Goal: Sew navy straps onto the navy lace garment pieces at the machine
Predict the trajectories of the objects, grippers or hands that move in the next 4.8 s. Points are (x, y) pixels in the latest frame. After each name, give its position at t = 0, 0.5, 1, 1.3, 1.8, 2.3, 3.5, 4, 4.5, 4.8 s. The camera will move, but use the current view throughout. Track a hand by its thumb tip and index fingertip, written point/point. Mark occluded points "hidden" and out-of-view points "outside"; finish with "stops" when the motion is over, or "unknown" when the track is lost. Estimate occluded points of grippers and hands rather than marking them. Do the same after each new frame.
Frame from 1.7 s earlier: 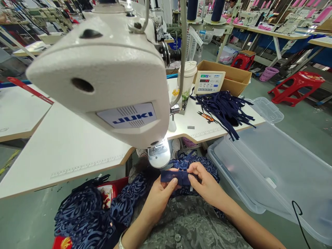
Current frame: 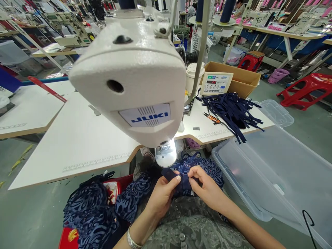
left hand: (181, 177)/(180, 174) (178, 172)/(180, 174) (178, 172)/(180, 176) (176, 172)/(179, 176) (176, 172)/(177, 178) (178, 174)/(179, 173) (182, 177)/(179, 173) (177, 173)/(175, 170) stops
right hand: (191, 179)/(189, 178) (192, 176)/(190, 176) (192, 176)/(191, 175) (192, 176)/(190, 175) (192, 175)/(191, 174) (191, 176)/(191, 175) (192, 180)/(194, 181) (190, 175)/(188, 170) (188, 175)/(186, 172) (188, 175)/(186, 172)

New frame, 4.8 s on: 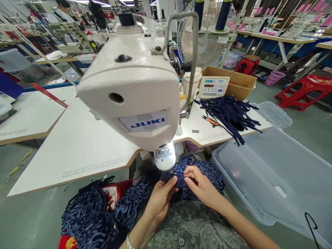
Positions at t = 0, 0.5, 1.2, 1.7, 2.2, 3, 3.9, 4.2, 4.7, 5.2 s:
navy lace garment with strap: (189, 179) (190, 182) (186, 193) (188, 186) (187, 184) (186, 183) (180, 186) (180, 187) stops
left hand: (177, 177)/(177, 178) (180, 181)/(181, 180) (163, 192)/(172, 182) (165, 174)/(172, 163) stops
right hand: (187, 178)/(185, 175) (193, 172)/(197, 173) (180, 172)/(178, 172) (193, 135)/(190, 132) (196, 131)/(198, 130) (188, 141)/(185, 138) (173, 161)/(165, 159) (173, 162)/(165, 159) (178, 163)/(167, 159) (175, 160)/(168, 157)

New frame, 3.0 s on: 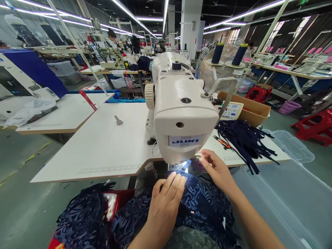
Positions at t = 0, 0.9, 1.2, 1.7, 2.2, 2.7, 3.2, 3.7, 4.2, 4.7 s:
navy lace garment with strap: (199, 204) (193, 206) (193, 206) (193, 208) (193, 209) (193, 209) (193, 210) (202, 209) (195, 209) (194, 215)
orange thread snips: (223, 142) (223, 142) (223, 142) (223, 142) (223, 142) (223, 142) (223, 142) (223, 142) (220, 141) (194, 184)
left hand: (180, 190)/(185, 180) (180, 189)/(186, 179) (179, 188)/(185, 178) (179, 188)/(185, 179) (180, 188)/(186, 181) (180, 188)/(186, 180) (181, 188)/(186, 180) (178, 191)/(177, 190) (178, 184)/(179, 179) (186, 190)/(185, 180)
right hand: (202, 160)/(199, 156) (187, 177)/(180, 174) (188, 178)/(179, 174) (192, 181)/(182, 175) (189, 177)/(183, 173) (188, 178)/(181, 173) (190, 180)/(181, 176) (203, 149)/(203, 148) (219, 141)/(219, 142) (187, 189)/(186, 188)

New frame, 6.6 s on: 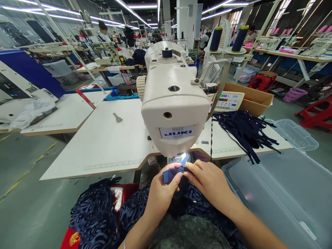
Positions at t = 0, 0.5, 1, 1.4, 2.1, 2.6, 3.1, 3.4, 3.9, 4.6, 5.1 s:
orange thread snips: hidden hidden hidden (190, 171) hidden hidden (193, 174) (195, 174) (198, 174) (196, 172) (195, 171)
right hand: (187, 173)/(186, 167) (187, 172)/(186, 167) (185, 170)/(187, 168) (186, 173)/(184, 171) (186, 171)/(187, 168) (184, 172)/(185, 169) (192, 174)/(186, 171) (190, 174)/(184, 171) (190, 175)/(190, 177) (207, 160)/(202, 162) (187, 175)/(188, 173)

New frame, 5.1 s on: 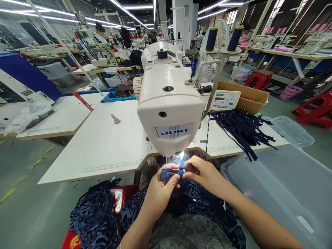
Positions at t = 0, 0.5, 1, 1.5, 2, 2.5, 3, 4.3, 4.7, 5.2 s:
navy lace garment with strap: (191, 197) (189, 199) (191, 195) (192, 194) (194, 195) (194, 204) (192, 202) (202, 199) (197, 198) (185, 198)
orange thread snips: (193, 169) (190, 180) (208, 145) (213, 139) (213, 138) (221, 140) (221, 140) (221, 140) (209, 154) (187, 179)
left hand: (179, 173)/(177, 169) (179, 174)/(177, 169) (177, 174)/(175, 171) (178, 176)/(176, 172) (181, 179)/(180, 173) (178, 189)/(187, 187) (178, 193)/(185, 185) (185, 186)/(178, 191) (175, 176)/(179, 177) (177, 177)/(178, 176)
right hand: (186, 174)/(186, 172) (184, 181)/(180, 183) (208, 145)/(206, 144) (212, 139)/(213, 139) (210, 138)/(211, 135) (192, 181)/(186, 177) (188, 184)/(188, 187) (196, 169)/(195, 170) (216, 139)/(214, 139) (186, 185)/(184, 186)

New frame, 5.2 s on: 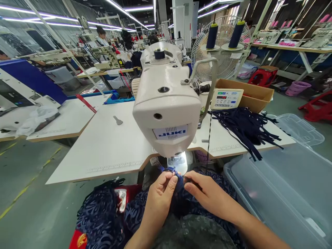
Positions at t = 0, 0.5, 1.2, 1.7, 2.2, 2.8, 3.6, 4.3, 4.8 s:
left hand: (178, 178)/(180, 177) (178, 180)/(179, 179) (180, 181)/(180, 181) (178, 181)/(179, 179) (179, 181)/(181, 183) (178, 180)/(180, 182) (179, 180)/(180, 180) (181, 181)/(181, 182) (181, 181)/(183, 184)
right hand: (187, 187)/(185, 188) (184, 184)/(181, 189) (184, 182)/(187, 192) (183, 180)/(185, 190) (185, 175)/(186, 190) (182, 179)/(187, 190) (184, 181)/(183, 188) (187, 180)/(183, 176) (187, 179)/(186, 180)

